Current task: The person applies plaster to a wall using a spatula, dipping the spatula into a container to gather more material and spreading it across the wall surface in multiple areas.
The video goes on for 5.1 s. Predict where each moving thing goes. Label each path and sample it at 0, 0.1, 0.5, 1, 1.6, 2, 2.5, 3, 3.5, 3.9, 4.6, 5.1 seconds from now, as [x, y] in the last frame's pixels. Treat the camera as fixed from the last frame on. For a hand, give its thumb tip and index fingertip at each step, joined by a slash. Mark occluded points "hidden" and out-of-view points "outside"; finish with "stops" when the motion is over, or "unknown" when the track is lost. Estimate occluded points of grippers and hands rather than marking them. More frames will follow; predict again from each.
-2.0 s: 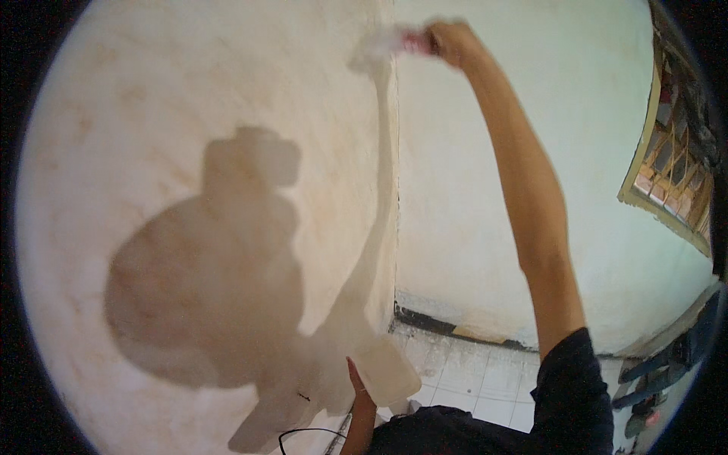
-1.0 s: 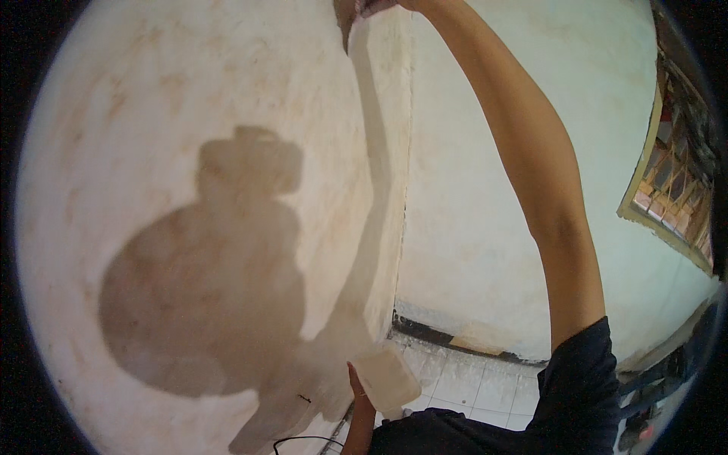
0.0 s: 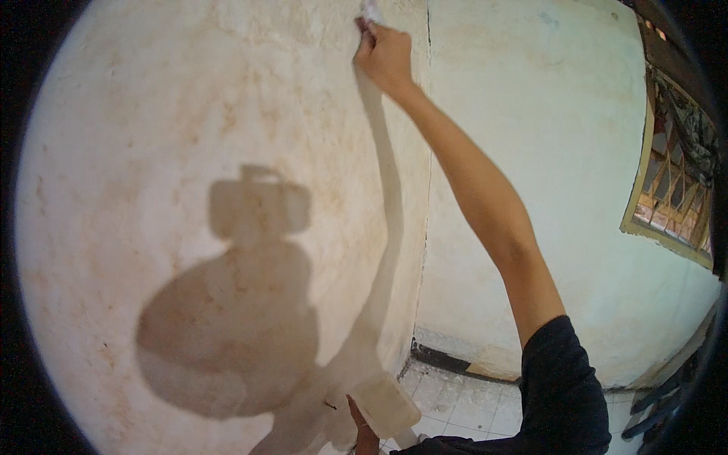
red plaster-smeared spatula: [370, 14] [349, 28] [406, 35] [318, 112] [366, 175] [420, 204] [359, 203] [409, 162] [371, 211] [378, 88] [376, 94] [359, 145]
rectangular plastic plaster container: [395, 401] [394, 402] [389, 407] [393, 410] [393, 416] [395, 416] [396, 412] [396, 407] [396, 403] stops
right hand: [367, 33]/[363, 25] [356, 50]/[347, 37] [406, 38]/[409, 44] [327, 161]/[318, 132] [361, 211]/[362, 194] [422, 222]/[420, 216] [392, 198]/[391, 197] [430, 165]/[429, 165] [405, 191]/[390, 187] [416, 70]/[404, 67] [414, 86]/[400, 77] [388, 126]/[371, 120]

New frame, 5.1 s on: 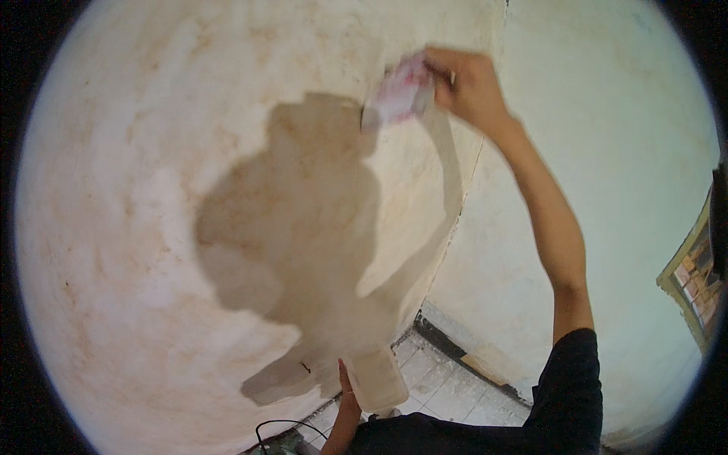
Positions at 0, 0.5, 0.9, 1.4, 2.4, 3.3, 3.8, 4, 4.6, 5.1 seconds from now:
red plaster-smeared spatula: [400, 91] [379, 214] [477, 63] [346, 208] [403, 218] [390, 271] [397, 248] [478, 141] [423, 316] [463, 201]
rectangular plastic plaster container: [379, 379] [381, 379] [375, 381] [373, 385] [366, 397] [354, 402] [355, 399] [360, 396] [353, 399] [351, 408]
right hand: [441, 76]/[421, 63] [427, 189]/[404, 188] [509, 73]/[508, 67] [363, 255]/[352, 240] [403, 245]/[399, 242] [380, 281]/[380, 278] [413, 276]/[411, 280] [487, 160]/[486, 147] [435, 321]/[430, 321] [463, 205]/[463, 205]

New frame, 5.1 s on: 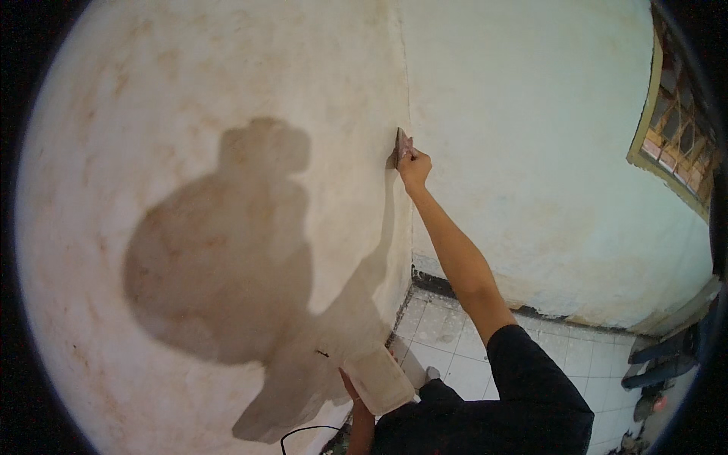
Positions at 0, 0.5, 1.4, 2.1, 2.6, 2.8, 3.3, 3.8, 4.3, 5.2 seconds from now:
red plaster-smeared spatula: [403, 148] [375, 224] [348, 230] [274, 319] [307, 296] [311, 342] [263, 392] [297, 340] [292, 349] [307, 313]
rectangular plastic plaster container: [379, 380] [382, 384] hidden hidden [382, 411] [388, 433] outside outside outside outside
right hand: [405, 152]/[405, 152] [393, 232]/[388, 222] [350, 248]/[347, 243] [306, 345]/[304, 342] [313, 322]/[312, 309] [318, 351]/[314, 340] [272, 408]/[269, 398] [298, 356]/[297, 344] [287, 377]/[282, 366] [311, 333]/[308, 330]

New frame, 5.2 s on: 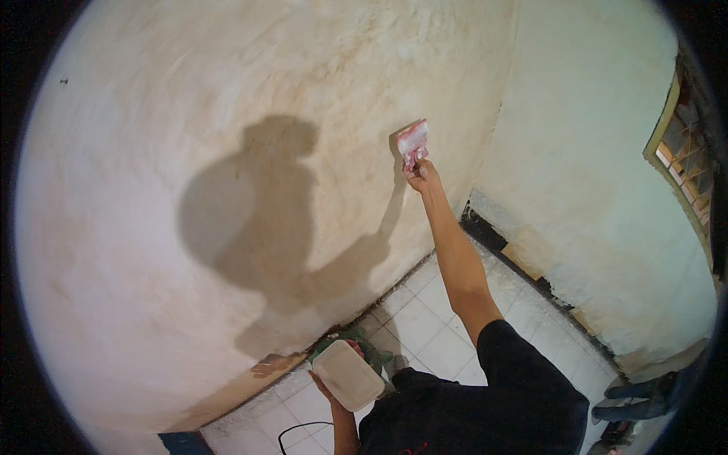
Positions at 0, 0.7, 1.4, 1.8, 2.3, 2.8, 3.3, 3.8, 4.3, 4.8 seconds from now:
red plaster-smeared spatula: [413, 143] [395, 153] [391, 237] [435, 291] [375, 313] [368, 316] [383, 297] [384, 236] [355, 142] [383, 170]
rectangular plastic plaster container: [348, 375] [346, 346] [349, 339] [344, 339] [363, 324] [367, 321] [366, 306] [365, 273] [352, 299] [323, 345]
left hand: [307, 374]/[338, 349] [309, 341]/[348, 319] [308, 334]/[346, 314] [305, 325]/[337, 313] [327, 303]/[354, 289] [329, 305]/[363, 292] [328, 291]/[359, 279] [326, 260]/[352, 246] [318, 289]/[343, 273] [283, 336]/[305, 322]
right hand: [408, 159]/[406, 157] [408, 164]/[406, 170] [394, 240]/[393, 241] [446, 297]/[443, 297] [387, 309]/[394, 303] [379, 307]/[380, 304] [394, 293]/[390, 287] [401, 237]/[393, 230] [372, 112]/[375, 114] [405, 169]/[398, 163]

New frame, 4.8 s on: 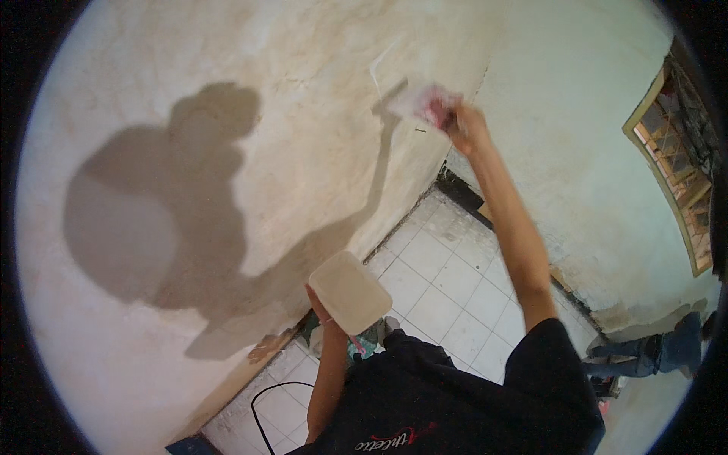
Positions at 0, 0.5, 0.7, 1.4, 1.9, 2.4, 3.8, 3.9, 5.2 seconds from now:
red plaster-smeared spatula: [425, 104] [382, 209] [390, 202] [403, 132] [407, 57] outside [382, 182] [380, 174] hidden
rectangular plastic plaster container: [350, 292] [344, 328] [352, 324] [340, 319] [331, 313] [329, 311] [321, 326] stops
left hand: [306, 286]/[328, 269] [302, 325]/[332, 298] [312, 327]/[339, 301] [297, 320]/[332, 289] [286, 312]/[326, 284] [290, 301]/[328, 280] [277, 327]/[310, 296] [282, 327]/[314, 298] [271, 311]/[319, 292]
right hand: [447, 104]/[440, 98] [396, 197]/[392, 205] [394, 199]/[392, 202] [407, 121]/[403, 125] [411, 37]/[406, 44] outside [389, 176]/[383, 181] [390, 165]/[384, 170] outside

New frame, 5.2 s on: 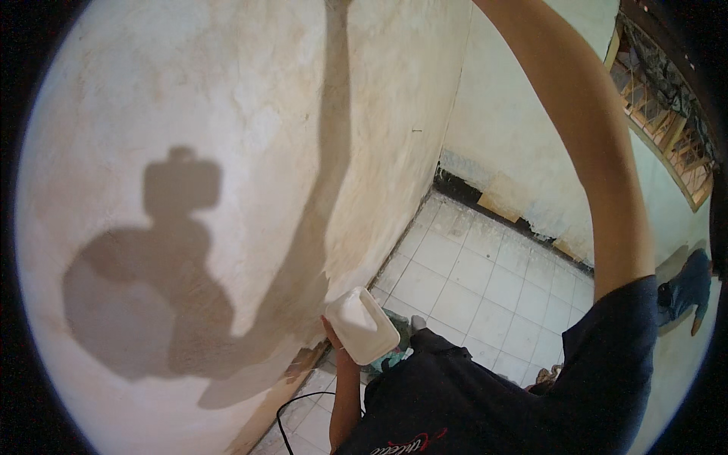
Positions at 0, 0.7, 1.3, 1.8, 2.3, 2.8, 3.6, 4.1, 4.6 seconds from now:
red plaster-smeared spatula: hidden [403, 141] outside outside [302, 119] [348, 98] [411, 117] [318, 197] [379, 196]
rectangular plastic plaster container: [362, 326] [357, 332] [354, 338] [345, 348] [342, 352] [338, 361] stops
right hand: outside [407, 130]/[405, 139] outside outside [299, 158]/[301, 140] [368, 66]/[375, 78] [417, 107]/[415, 121] [320, 224]/[322, 219] [372, 197]/[372, 195]

